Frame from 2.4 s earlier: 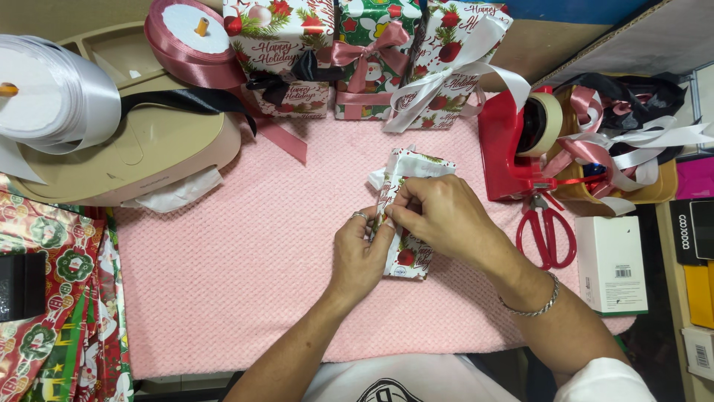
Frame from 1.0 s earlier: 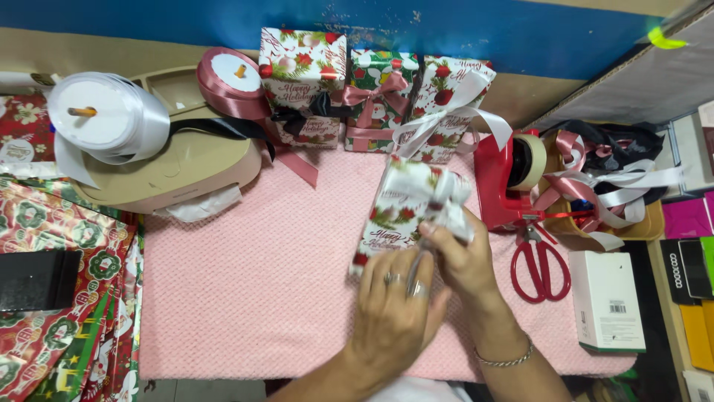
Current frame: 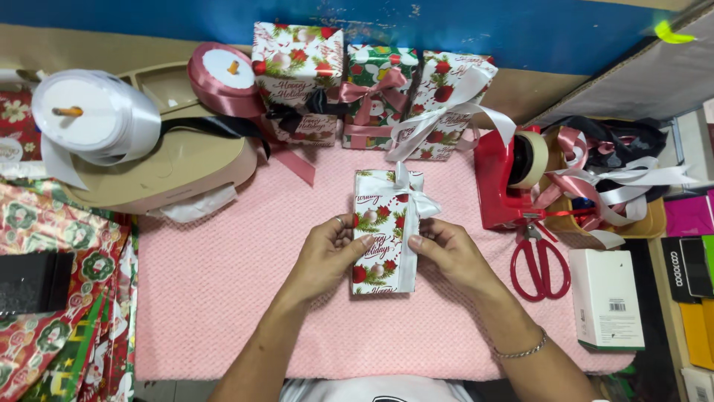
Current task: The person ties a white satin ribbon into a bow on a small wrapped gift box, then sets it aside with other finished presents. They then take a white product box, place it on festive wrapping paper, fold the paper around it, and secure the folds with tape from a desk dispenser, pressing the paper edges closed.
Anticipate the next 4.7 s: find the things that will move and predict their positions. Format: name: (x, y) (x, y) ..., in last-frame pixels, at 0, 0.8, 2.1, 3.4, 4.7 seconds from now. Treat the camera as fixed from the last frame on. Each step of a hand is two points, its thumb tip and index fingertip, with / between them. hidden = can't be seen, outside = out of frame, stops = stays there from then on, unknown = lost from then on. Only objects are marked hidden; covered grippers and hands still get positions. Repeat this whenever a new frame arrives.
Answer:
small Happy Holidays gift box with white bow: (385, 232) (385, 210) (391, 215) (394, 236) (395, 274)
left hand: (371, 241)/(374, 227) (374, 249)/(366, 224) (370, 251)/(363, 226) (382, 255)/(375, 235) (373, 218)/(362, 218)
right hand: (413, 242)/(403, 236) (404, 267)/(396, 232) (419, 246)/(411, 233) (441, 201)/(433, 197) (402, 272)/(393, 252)

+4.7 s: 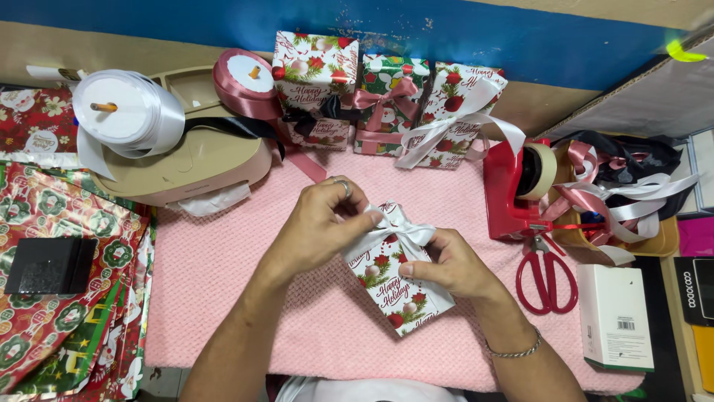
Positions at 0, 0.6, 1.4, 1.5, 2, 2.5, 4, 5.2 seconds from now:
small Happy Holidays gift box with white bow: (396, 271) (399, 244) (396, 241) (390, 233) (390, 223) (380, 231) (394, 239) (399, 277)
left hand: (377, 215)/(365, 215) (384, 260)/(366, 228) (379, 253)/(376, 240) (374, 245)/(371, 233) (375, 230)/(367, 214) (387, 249)/(375, 217) (392, 281)/(380, 224) (377, 261)/(362, 275)
right hand: (404, 270)/(396, 250) (412, 240)/(405, 224) (463, 201)/(446, 212) (460, 205)/(438, 213) (422, 231)/(415, 232) (411, 255)/(403, 241) (451, 219)/(441, 218) (426, 286)/(424, 290)

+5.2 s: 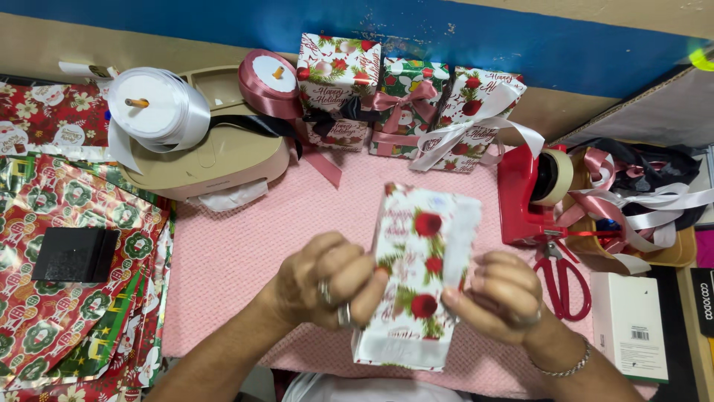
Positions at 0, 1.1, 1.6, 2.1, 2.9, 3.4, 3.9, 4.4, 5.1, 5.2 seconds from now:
small Happy Holidays gift box with white bow: (417, 276) (404, 243) (417, 221) (411, 215) (403, 216) (404, 219) (421, 196) (428, 136) stops
left hand: (396, 259)/(382, 272) (371, 228)/(372, 206) (364, 207)/(373, 219) (378, 227)/(364, 197) (378, 227)/(377, 204) (377, 231)/(376, 207) (393, 211)/(389, 182) (405, 146)/(399, 122) stops
right hand: (443, 287)/(442, 291) (432, 222)/(422, 204) (441, 209)/(419, 205) (448, 220)/(471, 206) (424, 227)/(424, 213) (413, 261)/(415, 233) (442, 225)/(440, 206) (443, 161)/(455, 146) stops

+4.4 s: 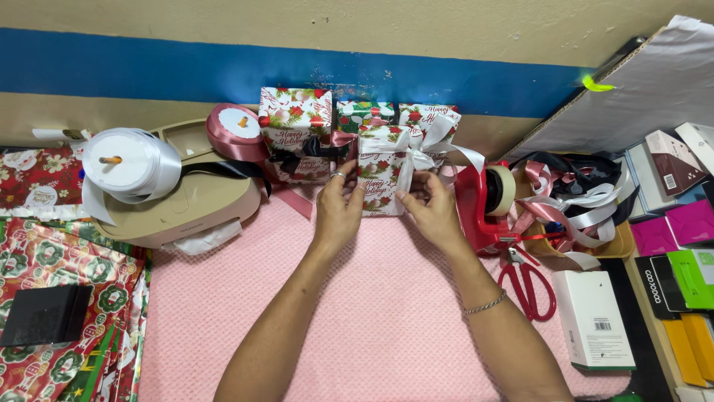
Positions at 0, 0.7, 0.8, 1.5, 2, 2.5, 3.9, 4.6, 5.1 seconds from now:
small Happy Holidays gift box with white bow: (383, 171) (385, 168) (385, 167) (385, 166) (365, 163) stops
red wrapping paper sheet with green wreaths: (54, 310) (54, 310) (54, 310) (54, 310) (54, 310) (54, 310) outside (329, 323) (338, 299)
small black box: (47, 316) (47, 316) (47, 316) (47, 316) (47, 316) (47, 316) outside (11, 307) (11, 307)
left hand: (362, 182)/(355, 161) (364, 183)/(359, 165) (364, 181)/(358, 163) (366, 194)/(348, 171) (333, 300)/(332, 286) outside outside (394, 353)/(402, 337) (287, 314)/(261, 281)
right hand: (399, 192)/(408, 177) (401, 191)/(410, 180) (401, 191)/(410, 181) (407, 196)/(417, 190) (353, 264)/(355, 265) (186, 310)/(178, 291) (43, 339)/(19, 297) (388, 279)/(389, 267) (366, 282)/(373, 247)

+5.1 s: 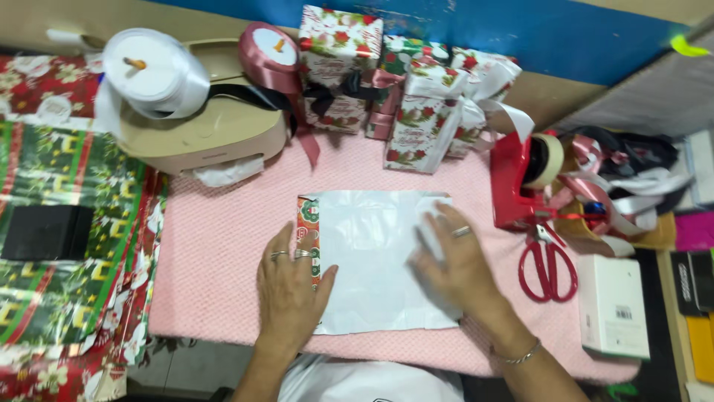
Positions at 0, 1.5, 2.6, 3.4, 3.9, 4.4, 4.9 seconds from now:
red wrapping paper sheet with green wreaths: (379, 262) (365, 245) (369, 238) stops
white Apple product box: hidden hidden outside outside (555, 192) (355, 232) (355, 241)
left hand: (334, 270)/(311, 234) (308, 274)/(290, 250) (436, 280)/(445, 252) (399, 276)/(410, 251) (313, 240)/(308, 233) (295, 251)/(291, 237) (299, 255)/(296, 241)
right hand: (417, 250)/(429, 216) (412, 294)/(419, 269) (590, 270)/(615, 264) outside (591, 234)/(619, 208) (413, 272)/(402, 250) (397, 281)/(383, 227)

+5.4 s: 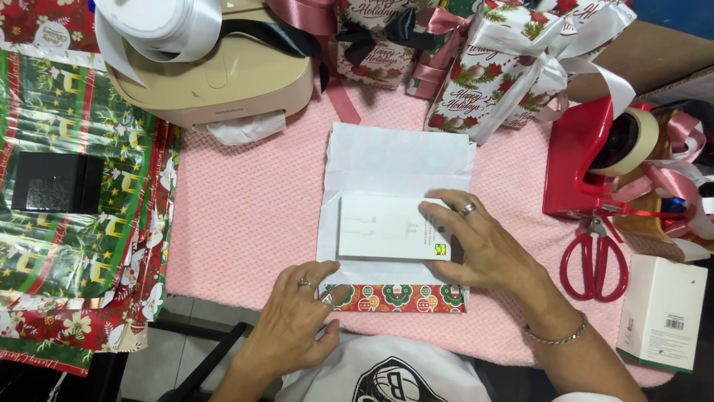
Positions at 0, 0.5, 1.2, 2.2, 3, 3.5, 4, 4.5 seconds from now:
red wrapping paper sheet with green wreaths: (397, 218) (397, 218) (407, 231) (480, 273) (478, 265) (400, 231) (408, 203) (408, 203)
white Apple product box: (395, 228) (478, 217) (549, 229) (573, 186) (583, 183) (620, 227) (403, 224) (393, 219)
left hand: (333, 322)/(345, 287) (340, 320)/(347, 281) (353, 237)/(352, 218) (423, 339)/(429, 346) (442, 363)/(450, 368) (351, 210)/(349, 193) (353, 204)/(326, 154) (337, 232)/(329, 204)
right hand: (435, 264)/(429, 207) (466, 248)/(497, 179) (602, 195)/(563, 158) (612, 185)/(566, 150) (612, 179)/(572, 144) (695, 214)/(658, 172) (385, 252)/(385, 195) (403, 252)/(390, 193)

